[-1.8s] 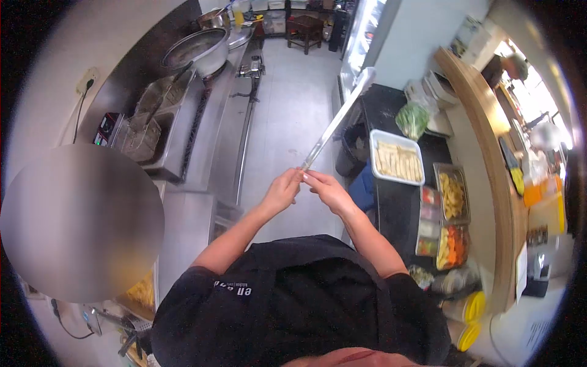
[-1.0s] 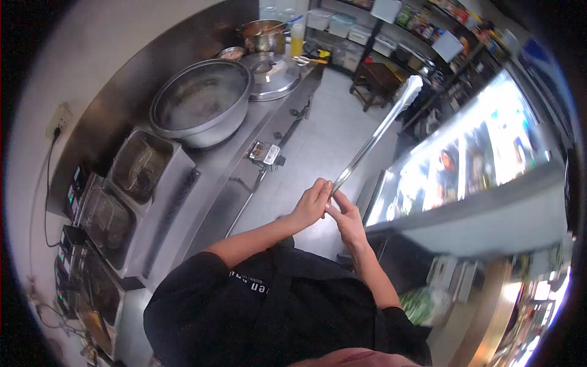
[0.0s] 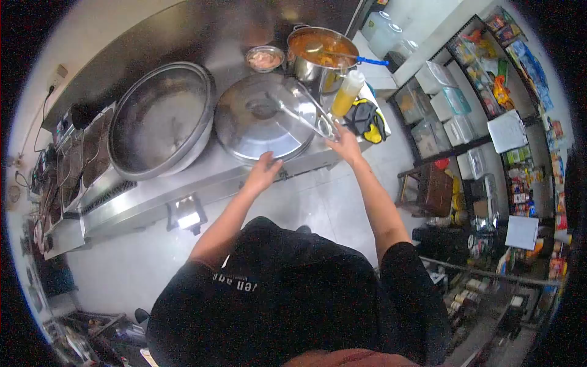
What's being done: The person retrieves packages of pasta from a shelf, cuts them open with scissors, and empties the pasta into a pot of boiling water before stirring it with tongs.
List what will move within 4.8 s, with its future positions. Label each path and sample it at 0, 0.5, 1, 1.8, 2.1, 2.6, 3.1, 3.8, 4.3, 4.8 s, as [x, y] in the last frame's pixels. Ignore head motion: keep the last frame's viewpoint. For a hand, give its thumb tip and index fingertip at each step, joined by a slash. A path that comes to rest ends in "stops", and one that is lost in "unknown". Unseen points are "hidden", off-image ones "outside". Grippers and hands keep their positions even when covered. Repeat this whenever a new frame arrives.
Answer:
long metal tongs: [305, 112] [294, 103] [312, 112] hidden hidden [303, 109] stops
maroon and yellow pasta packet: hidden hidden hidden hidden [531, 85] [531, 85] [524, 88] [512, 89] [489, 87] [462, 149]
left hand: [280, 162]/[270, 153] [310, 121]/[299, 114] [390, 94]/[382, 82] [459, 53]/[454, 41] [490, 68]/[490, 58] [523, 74]/[520, 79] [520, 84]/[520, 84] [502, 81]/[502, 82] [480, 81]/[476, 78] unknown
right hand: [325, 141]/[336, 121] [318, 115]/[324, 97] [396, 126]/[377, 118] [520, 81]/[521, 79] [527, 91]/[533, 88] [530, 87]/[530, 86] [530, 92]/[533, 89] [528, 85]/[530, 82] [532, 82]/[537, 80] unknown

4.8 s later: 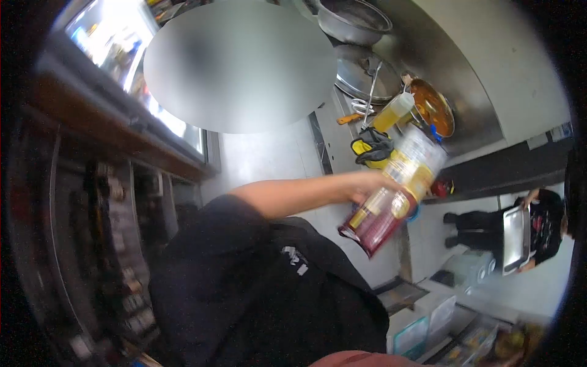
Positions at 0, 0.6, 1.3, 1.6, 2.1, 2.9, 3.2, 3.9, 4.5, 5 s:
maroon and yellow pasta packet: [370, 192] [232, 82] [214, 32] [188, 30] [177, 48] stops
maroon and yellow pasta packet: hidden [324, 95] [258, 25] [219, 22] [187, 30] [180, 41] stops

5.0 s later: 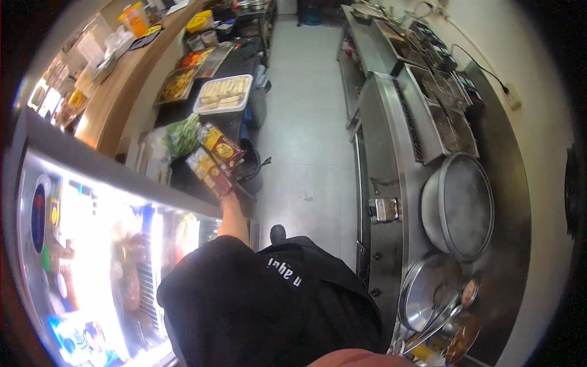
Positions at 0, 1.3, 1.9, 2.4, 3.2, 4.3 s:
white-handled kitchen scissors: hidden [254, 102] [246, 110] [232, 117] [214, 99] [187, 93]
maroon and yellow pasta packet: [210, 172] [182, 137] [185, 114] [184, 120] [183, 117] [182, 95]
left hand: [233, 194]/[233, 195] [164, 140]/[163, 142] [173, 132]/[167, 136] [166, 142]/[164, 145] [165, 138]/[161, 132] [179, 128]/[175, 130]
right hand: [395, 340]/[392, 340] [268, 96]/[254, 114] [247, 110]/[253, 112] [230, 118]/[237, 120] [220, 100]/[210, 102] [182, 93]/[191, 94]

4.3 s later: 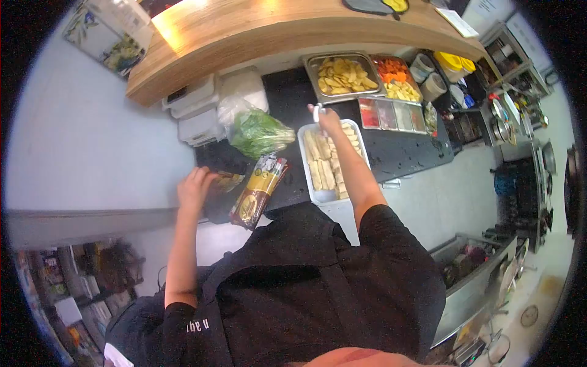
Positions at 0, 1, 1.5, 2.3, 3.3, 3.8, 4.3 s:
white-handled kitchen scissors: [316, 112] [331, 112] [330, 114] [335, 104] [239, 157] [238, 164] [232, 171]
maroon and yellow pasta packet: [226, 182] [227, 177] [223, 179] [217, 179] [204, 184] [214, 184] [218, 186]
left hand: [214, 176]/[208, 173] [215, 165]/[212, 165] [207, 157]/[204, 158] [201, 162]/[200, 158] [200, 166]/[202, 162] [210, 172]/[211, 169] [206, 174]/[207, 170]
right hand: [309, 108]/[322, 115] [327, 101]/[327, 114] [328, 99]/[327, 113] [334, 90]/[328, 103] [251, 169]/[246, 142] [247, 181]/[244, 155] [240, 185]/[244, 162]

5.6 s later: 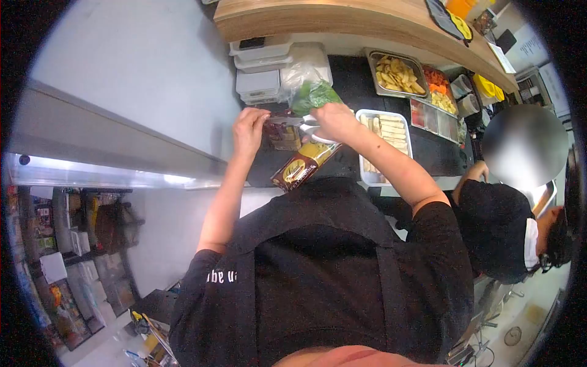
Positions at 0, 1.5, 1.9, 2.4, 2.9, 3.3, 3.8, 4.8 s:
white-handled kitchen scissors: [304, 122] [299, 118] [297, 121] [276, 113] [278, 100] [279, 120] [341, 129] [331, 135]
maroon and yellow pasta packet: [283, 133] [283, 131] [284, 132] [267, 123] [262, 124] [263, 145] [267, 157] [267, 157]
maroon and yellow pasta packet: [306, 162] [306, 162] [306, 162] [306, 162] [306, 162] [306, 162] [308, 160] [294, 154]
left hand: [265, 117]/[267, 114] [270, 115]/[270, 112] [268, 115]/[269, 112] [254, 118]/[255, 115] [244, 95]/[244, 96] [254, 120]/[253, 118] [275, 175]/[266, 173] [261, 160]/[259, 154]
right hand: [307, 142]/[320, 119] [305, 139]/[309, 103] [302, 136]/[310, 113] [275, 131]/[282, 111] [266, 104]/[270, 104] [272, 128]/[277, 124] [337, 136]/[342, 124] [333, 144]/[337, 133]

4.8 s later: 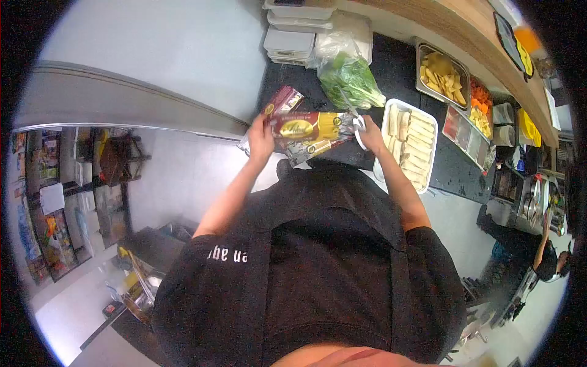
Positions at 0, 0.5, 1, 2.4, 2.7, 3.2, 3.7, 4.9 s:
white-handled kitchen scissors: [355, 117] [379, 108] [395, 108] [389, 93] [391, 94] [386, 94] [371, 85] [353, 73]
maroon and yellow pasta packet: [310, 126] [329, 101] [335, 100] [345, 98] [345, 99] [345, 99] [343, 98] [336, 89]
left hand: [271, 126]/[270, 119] [324, 78]/[335, 73] [333, 79]/[340, 77] [347, 76]/[354, 73] [347, 78]/[355, 74] [349, 78]/[355, 75] [345, 77]/[353, 75] [313, 50]/[314, 44]
right hand: [354, 127]/[362, 116] [372, 128]/[378, 99] [384, 124]/[392, 104] [392, 118]/[396, 83] [393, 119]/[398, 82] [387, 114]/[393, 85] [372, 107]/[383, 79] [347, 85]/[355, 68]

